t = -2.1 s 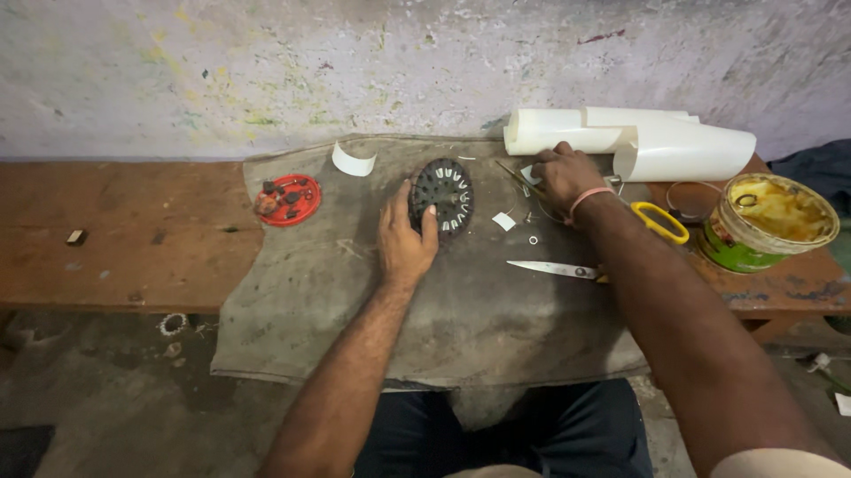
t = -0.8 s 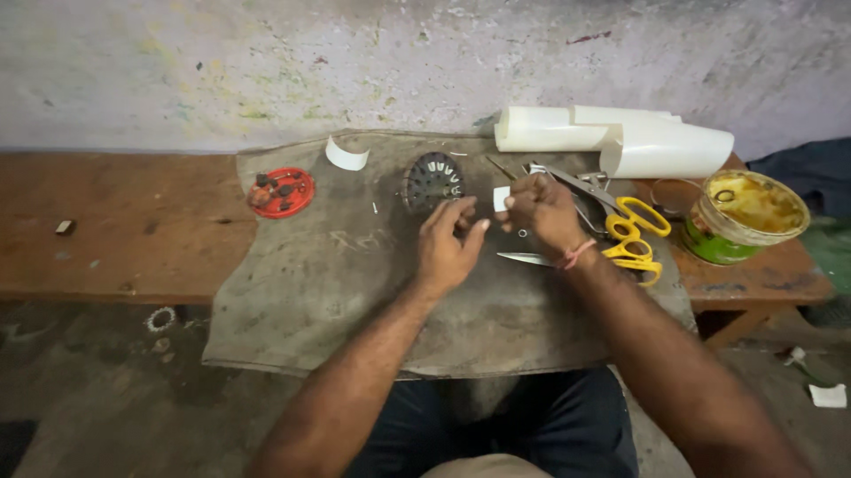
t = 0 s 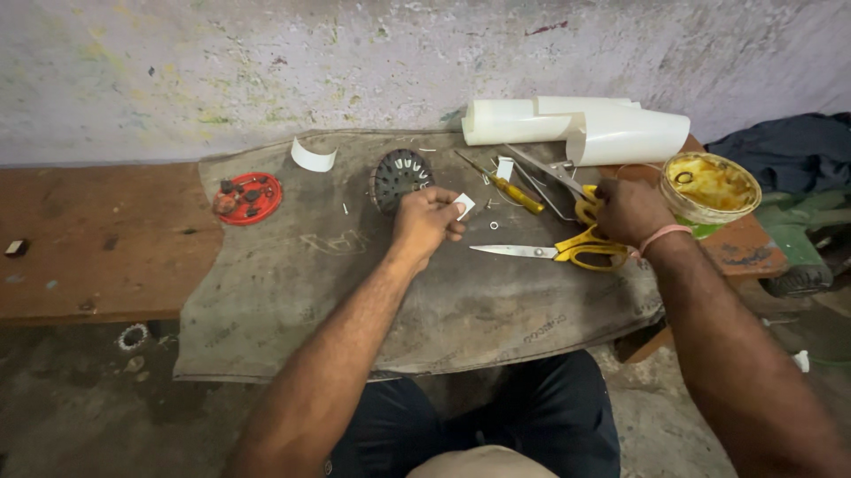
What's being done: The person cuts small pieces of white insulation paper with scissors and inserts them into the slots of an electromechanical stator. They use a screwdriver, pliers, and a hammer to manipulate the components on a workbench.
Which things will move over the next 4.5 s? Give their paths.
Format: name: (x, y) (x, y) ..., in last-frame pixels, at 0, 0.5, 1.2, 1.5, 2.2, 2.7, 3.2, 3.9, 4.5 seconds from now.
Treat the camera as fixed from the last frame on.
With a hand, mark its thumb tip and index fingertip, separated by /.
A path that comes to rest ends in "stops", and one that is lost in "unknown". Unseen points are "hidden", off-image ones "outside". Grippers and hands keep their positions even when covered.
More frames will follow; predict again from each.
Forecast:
small white insulation paper piece: (463, 206) (460, 195) (454, 136) (455, 131) (461, 127) (463, 128) (463, 164) (466, 230) (465, 237)
large yellow-handled scissors with dull steel blades: (574, 187) (565, 174) (492, 216) (491, 211) (495, 209) (498, 210) (528, 202) (555, 179) (562, 190)
left hand: (462, 205)/(462, 202) (460, 189)/(459, 193) (453, 128)/(453, 134) (454, 121)/(454, 127) (461, 117)/(461, 123) (461, 117)/(463, 122) (462, 152)/(461, 153) (456, 226)/(458, 221) (453, 233)/(454, 226)
right hand: (601, 205)/(599, 196) (583, 205)/(586, 173) (514, 274)/(496, 226) (505, 268)/(495, 222) (508, 267)/(497, 221) (510, 266)/(500, 222) (529, 241)/(533, 202) (560, 195)/(558, 191) (527, 252)/(509, 234)

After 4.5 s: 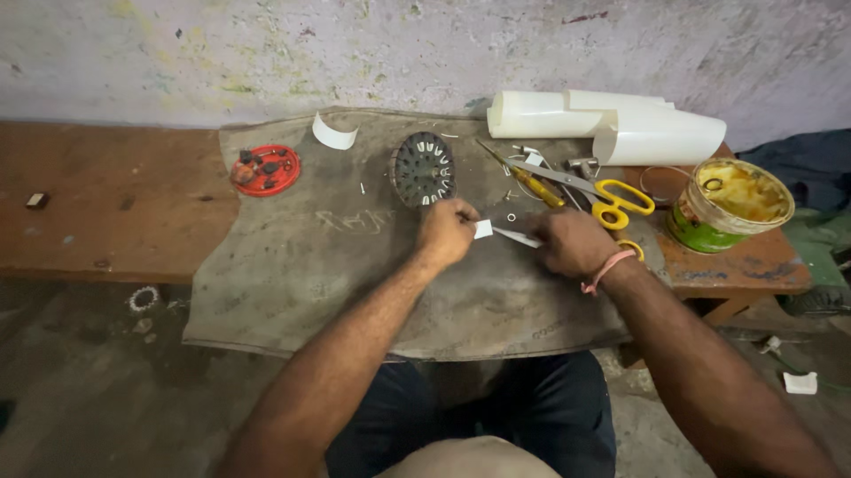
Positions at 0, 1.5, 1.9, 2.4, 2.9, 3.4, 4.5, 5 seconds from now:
yellow-handled scissors with shiny pointed blades: (564, 248) (580, 230) (580, 230) (580, 230) (580, 230) (580, 230) (576, 226) (563, 226)
left hand: (472, 223)/(474, 216) (475, 227)/(475, 225) (477, 228)/(477, 225) (476, 230)/(477, 231) (475, 232)/(477, 231) (467, 239)/(480, 234) (480, 239)/(479, 233) (489, 235)/(475, 227)
right hand: (547, 248)/(529, 228) (494, 231)/(493, 228) (494, 234)/(494, 230) (499, 234)/(497, 232) (499, 237)/(494, 234) (501, 240)/(493, 236) (556, 216)/(550, 202) (532, 212)/(528, 190)

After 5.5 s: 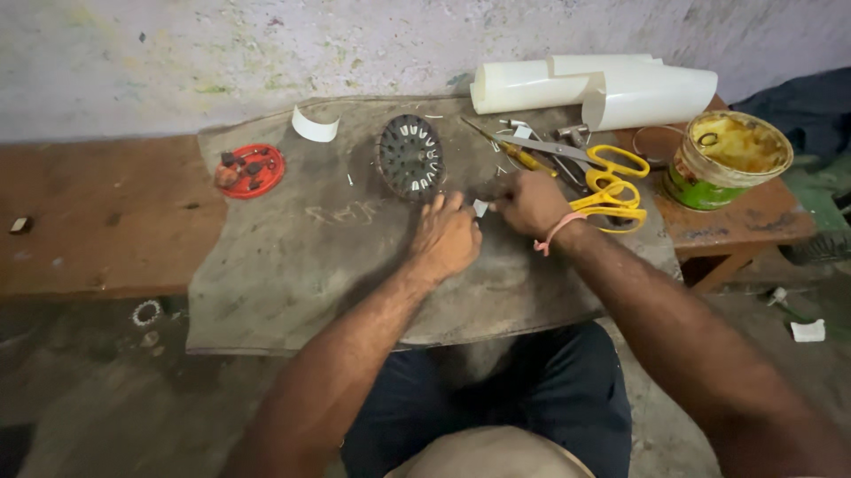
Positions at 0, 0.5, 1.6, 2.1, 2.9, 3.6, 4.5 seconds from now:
yellow-handled scissors with shiny pointed blades: (564, 206) (564, 212) (561, 211) (563, 211) (549, 212) (555, 215) (560, 223)
left hand: (477, 229)/(473, 219) (479, 231)/(474, 220) (480, 234)/(470, 220) (486, 240)/(472, 218) (461, 221)/(477, 170) (460, 222)/(467, 171) (480, 200)/(473, 177)
right hand: (494, 208)/(489, 195) (492, 211)/(493, 203) (491, 207)/(493, 204) (494, 198)/(495, 191) (502, 219)/(477, 203) (505, 225)/(477, 206) (508, 231)/(494, 220)

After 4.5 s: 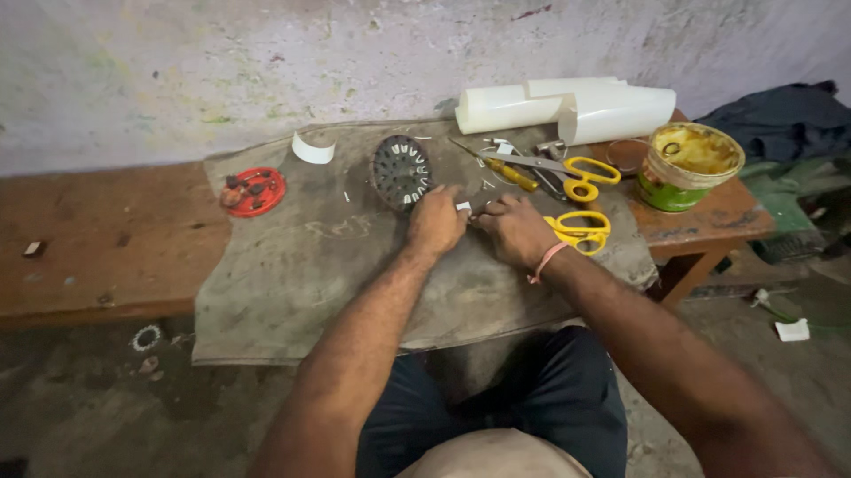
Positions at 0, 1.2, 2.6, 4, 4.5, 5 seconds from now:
small white insulation paper piece: (463, 208) (450, 117) (458, 92) (458, 90) (460, 184) (455, 204)
large yellow-handled scissors with dull steel blades: (562, 167) (494, 164) (486, 171) (491, 169) (565, 161) (566, 169)
left hand: (467, 209)/(459, 189) (452, 120)/(450, 109) (462, 99)/(457, 89) (463, 101)/(460, 76) (455, 182)/(453, 177) (449, 203)/(448, 195)
right hand: (494, 235)/(480, 226) (507, 203)/(491, 169) (500, 222)/(488, 183) (500, 212)/(492, 179) (573, 178)/(571, 163) (517, 230)/(519, 221)

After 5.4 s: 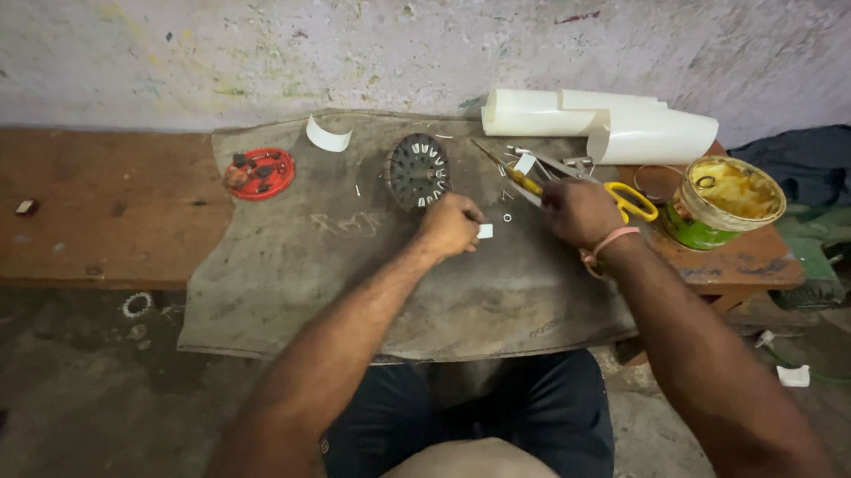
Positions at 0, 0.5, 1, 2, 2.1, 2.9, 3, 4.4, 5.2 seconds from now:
left hand: (474, 226)/(481, 223) (473, 229)/(476, 208) (475, 231)/(474, 227) (473, 233)/(474, 231) (473, 232)/(473, 232) (466, 240)/(472, 238) (465, 242)/(472, 240) (487, 248)/(476, 242) (486, 252)/(476, 242)
right hand: (546, 213)/(543, 202) (490, 234)/(484, 224) (493, 233)/(488, 227) (495, 234)/(496, 235) (495, 235)/(496, 234) (505, 246)/(498, 239) (506, 247)/(501, 241) (521, 225)/(517, 218) (507, 224)/(501, 216)

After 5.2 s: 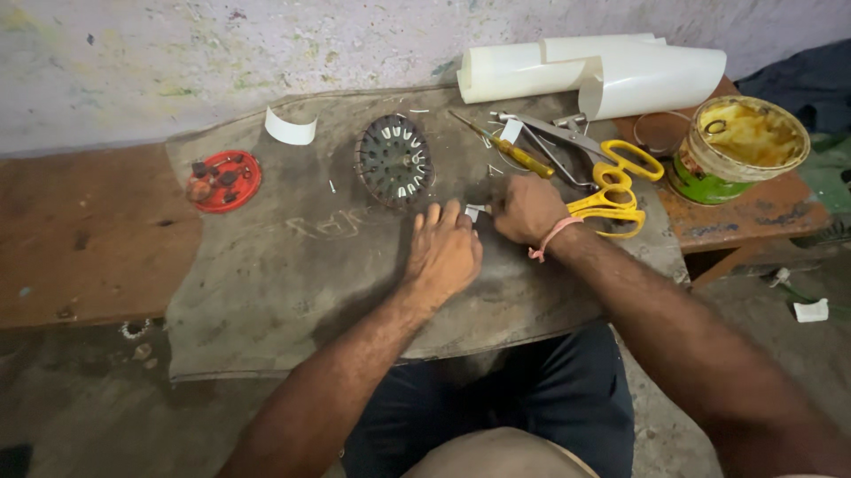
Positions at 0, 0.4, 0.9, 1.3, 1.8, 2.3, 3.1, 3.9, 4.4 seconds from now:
small white insulation paper piece: (472, 214) (473, 211) (472, 213) (470, 218) (472, 215) (472, 216) (474, 162) (473, 171) (467, 170)
yellow-handled scissors with shiny pointed blades: (561, 211) (562, 208) (547, 225) (546, 230) (553, 237) (558, 239) (560, 221) stops
left hand: (476, 240)/(464, 228) (477, 241)/(465, 228) (461, 230)/(463, 192) (455, 233)/(473, 186) (452, 227)/(468, 198) (466, 213)/(468, 187) (463, 182)/(467, 146) (466, 168)/(464, 163) (464, 167)/(456, 164)
right hand: (496, 205)/(489, 197) (494, 205)/(492, 194) (496, 232)/(480, 213) (498, 241)/(478, 219) (502, 255)/(482, 226) (505, 242)/(486, 233) (479, 158)/(480, 151) (477, 171)/(483, 169) (470, 187)/(471, 164)

